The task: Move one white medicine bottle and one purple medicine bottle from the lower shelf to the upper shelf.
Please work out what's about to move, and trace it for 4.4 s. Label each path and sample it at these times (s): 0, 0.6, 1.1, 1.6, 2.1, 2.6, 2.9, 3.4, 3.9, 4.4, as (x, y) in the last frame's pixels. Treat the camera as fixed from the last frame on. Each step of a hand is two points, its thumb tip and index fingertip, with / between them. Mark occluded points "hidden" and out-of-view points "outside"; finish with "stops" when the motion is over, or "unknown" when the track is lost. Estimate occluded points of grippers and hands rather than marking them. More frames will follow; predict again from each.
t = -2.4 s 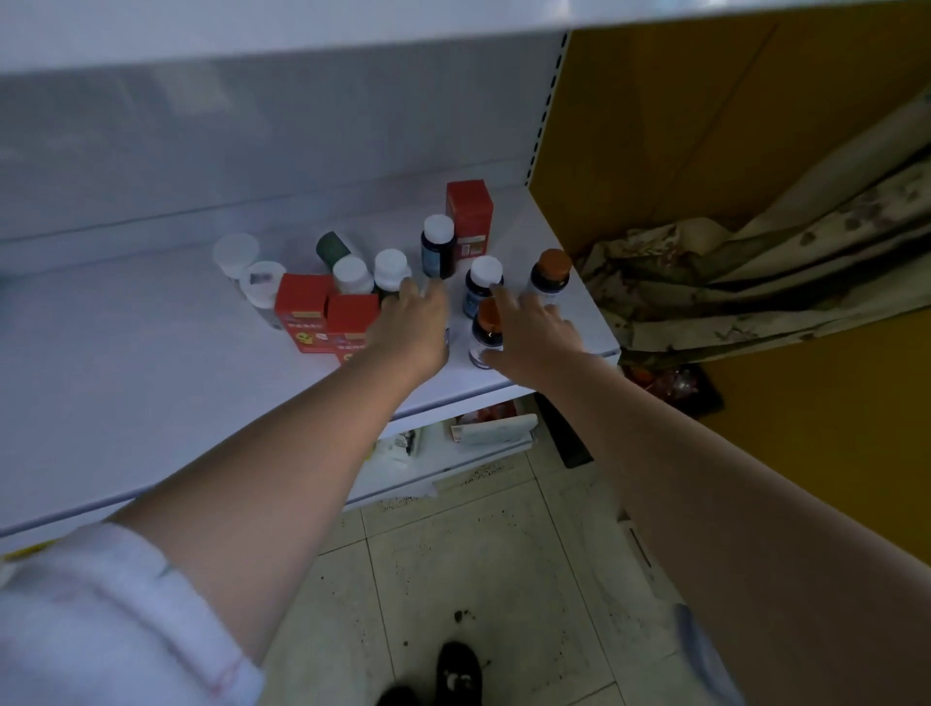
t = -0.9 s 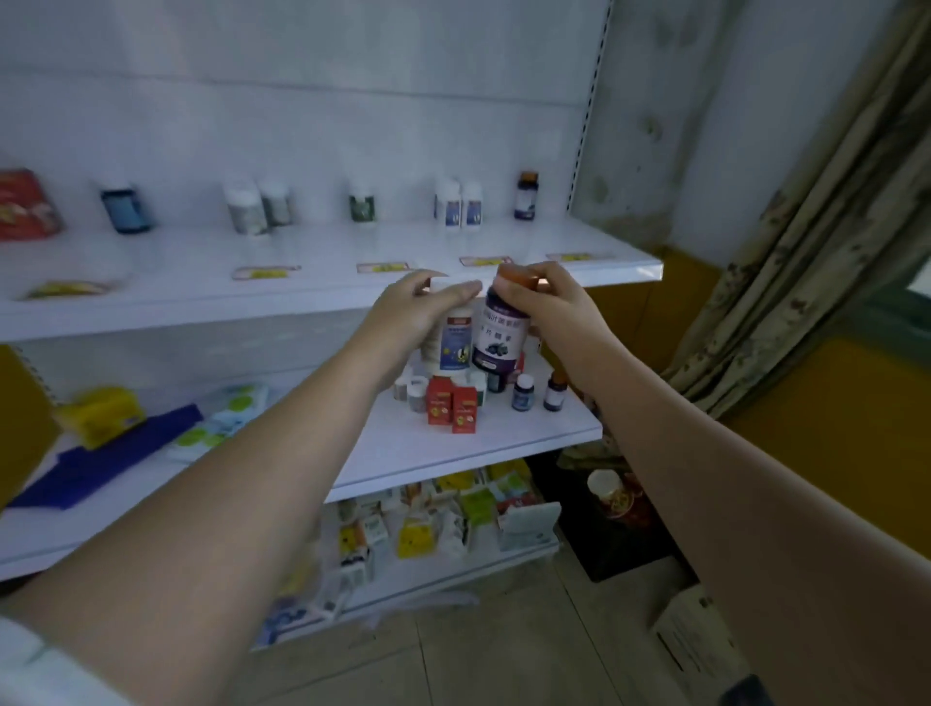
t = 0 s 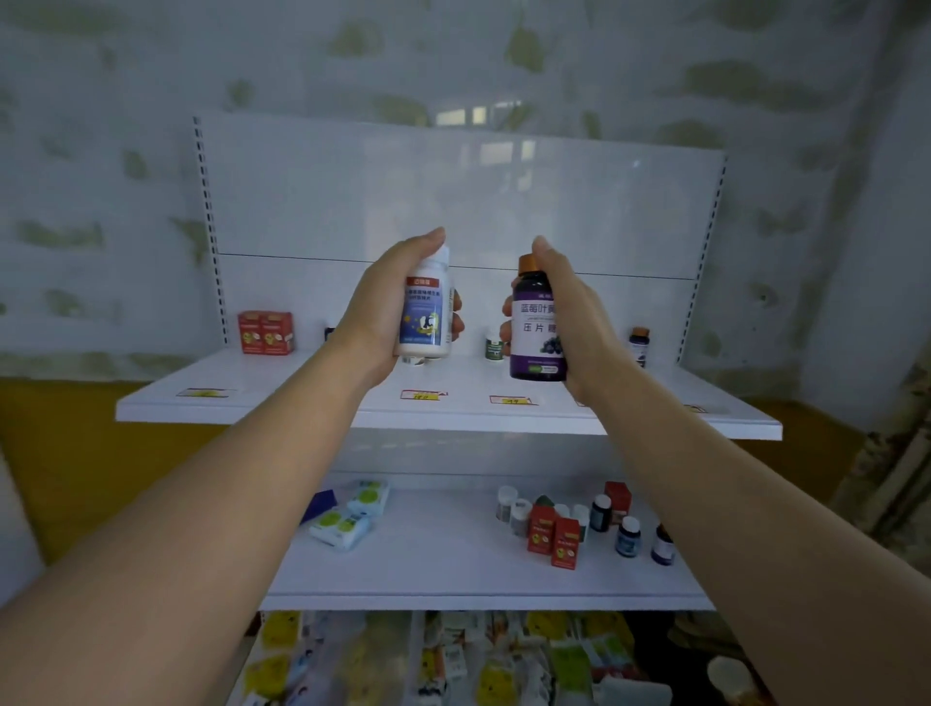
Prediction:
white medicine bottle with blue label: (425, 303) (425, 322) (351, 291) (312, 298) (309, 290) (312, 291) (380, 296) (535, 317) (572, 336) (574, 359)
purple medicine bottle with orange cap: (537, 320) (526, 330) (425, 304) (366, 306) (359, 296) (359, 294) (421, 297) (585, 314) (627, 327) (627, 338)
left hand: (444, 235)/(447, 266) (444, 268)/(444, 292) (365, 251)/(368, 274) (321, 264)/(325, 281) (318, 261)/(321, 277) (320, 262)/(325, 278) (389, 267)/(394, 281) (546, 287)/(550, 303) (588, 328)/(576, 320) (586, 362)/(571, 356)
right hand: (530, 242)/(509, 279) (516, 268)/(504, 294) (414, 259)/(410, 279) (354, 271)/(354, 288) (350, 265)/(349, 279) (351, 261)/(350, 276) (415, 264)/(415, 280) (582, 278)/(579, 295) (623, 295)/(619, 310) (620, 307)/(617, 321)

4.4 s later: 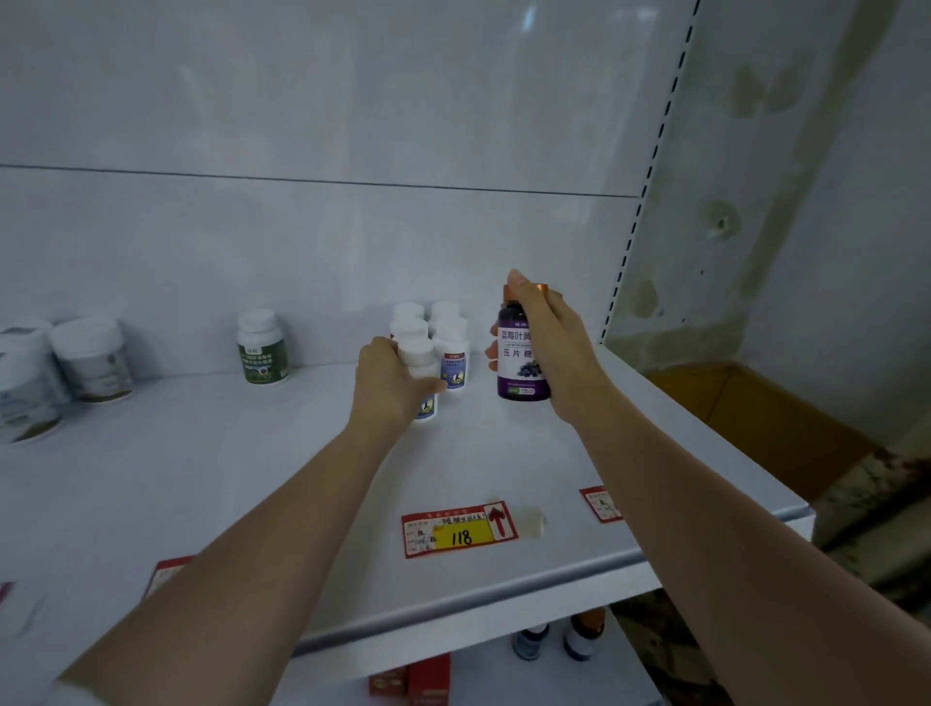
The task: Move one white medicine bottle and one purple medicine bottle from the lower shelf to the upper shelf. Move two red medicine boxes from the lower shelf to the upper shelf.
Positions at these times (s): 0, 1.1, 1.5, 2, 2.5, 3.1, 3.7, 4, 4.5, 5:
purple medicine bottle with orange cap: (522, 345) (624, 349) (616, 345) (572, 331) stops
left hand: (444, 385)/(414, 373) (549, 407)/(517, 394) (558, 385)/(538, 377) (529, 358)/(522, 356) (527, 355)/(520, 353) (531, 385)/(507, 369) (432, 529)/(391, 466) outside outside outside
right hand: (506, 275)/(500, 302) (621, 289)/(610, 294) (603, 304)/(605, 304) (571, 308)/(567, 298) (566, 308)/(582, 292) (606, 360)/(603, 337) (547, 538)/(556, 447) outside/(514, 614) outside outside

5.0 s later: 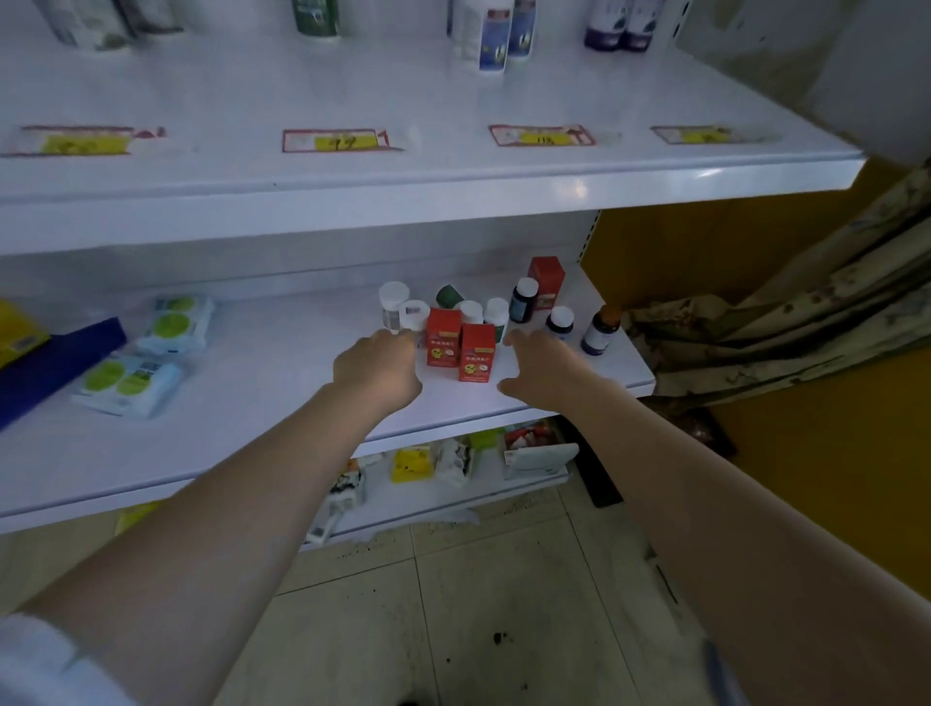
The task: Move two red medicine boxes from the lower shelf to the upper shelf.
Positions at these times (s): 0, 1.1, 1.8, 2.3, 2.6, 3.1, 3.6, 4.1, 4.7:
red medicine box with yellow chick: (444, 338) (446, 348) (403, 342) hidden hidden hidden hidden hidden outside
red medicine box with yellow chick: (477, 352) (477, 354) (482, 328) hidden hidden hidden hidden hidden outside
left hand: (407, 372)/(404, 350) (443, 358)/(434, 326) (404, 259)/(425, 293) unknown
right hand: (505, 380)/(508, 341) (471, 360)/(488, 329) (474, 275)/(462, 284) unknown

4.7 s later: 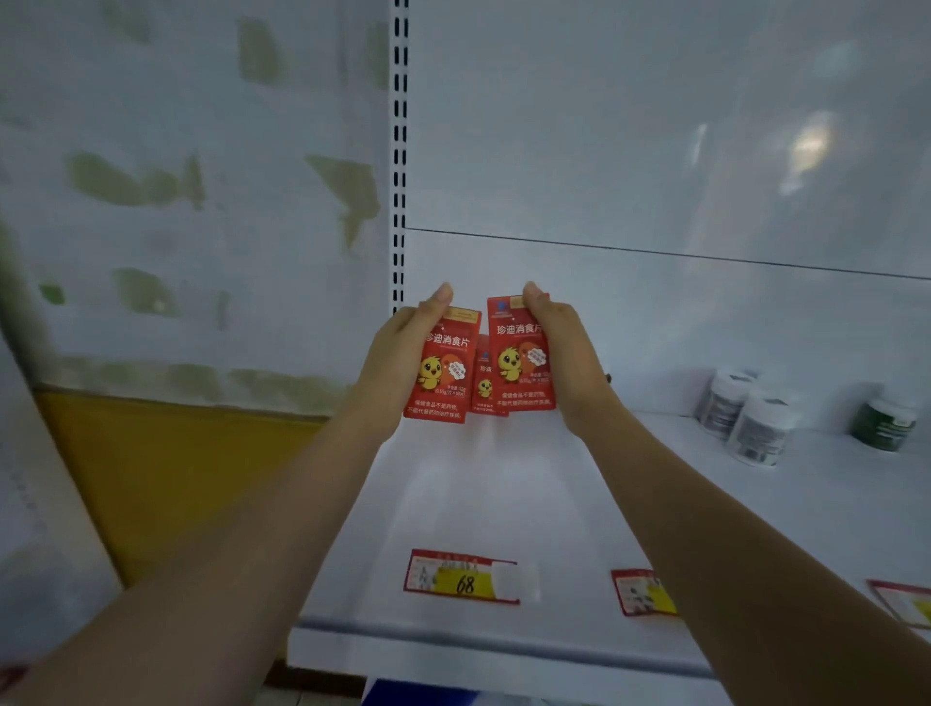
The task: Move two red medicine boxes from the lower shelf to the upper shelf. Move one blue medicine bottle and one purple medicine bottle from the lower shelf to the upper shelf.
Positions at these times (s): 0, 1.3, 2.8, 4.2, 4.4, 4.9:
red medicine box with yellow chick: (444, 365) (452, 389) stops
red medicine box with yellow chick: (521, 354) (494, 394) stops
left hand: (454, 290)/(457, 321) (480, 400)/(459, 376) outside/(760, 696) outside outside outside
right hand: (517, 285)/(507, 317) (485, 386)/(505, 360) outside outside outside outside

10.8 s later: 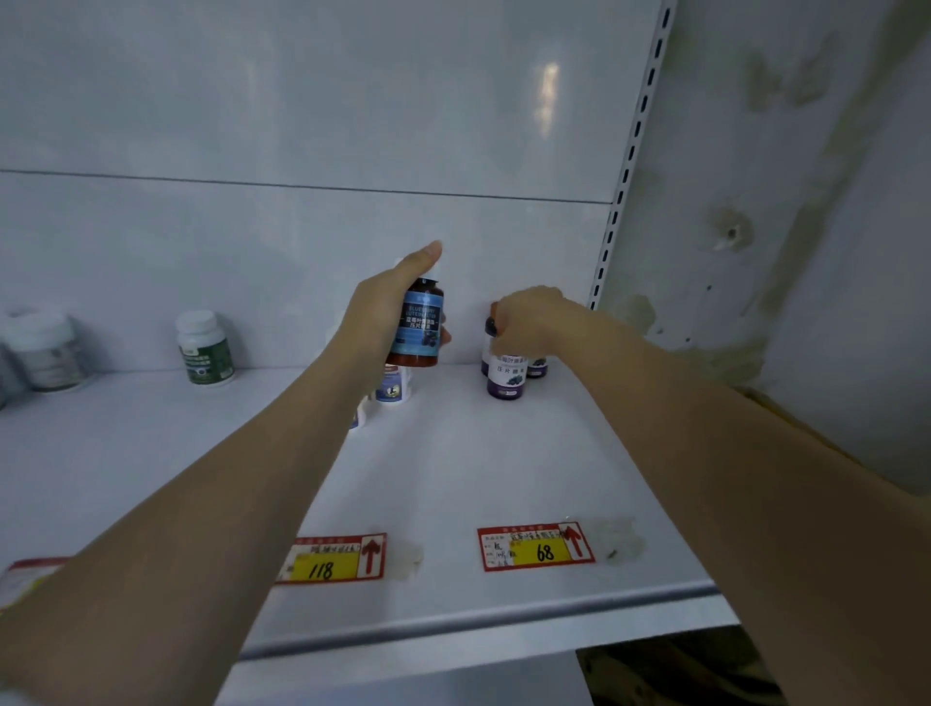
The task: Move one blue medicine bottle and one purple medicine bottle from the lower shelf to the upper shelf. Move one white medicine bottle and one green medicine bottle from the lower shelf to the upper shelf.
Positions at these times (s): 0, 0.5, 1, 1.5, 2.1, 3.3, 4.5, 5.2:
blue-labelled medicine bottle with white cap: (417, 320) (235, 353) outside hidden outside outside outside outside
left hand: (445, 245)/(442, 292) (259, 252)/(275, 309) outside unknown
right hand: (491, 349)/(508, 338) (403, 416)/(425, 392) (49, 485)/(125, 456) outside outside outside outside unknown

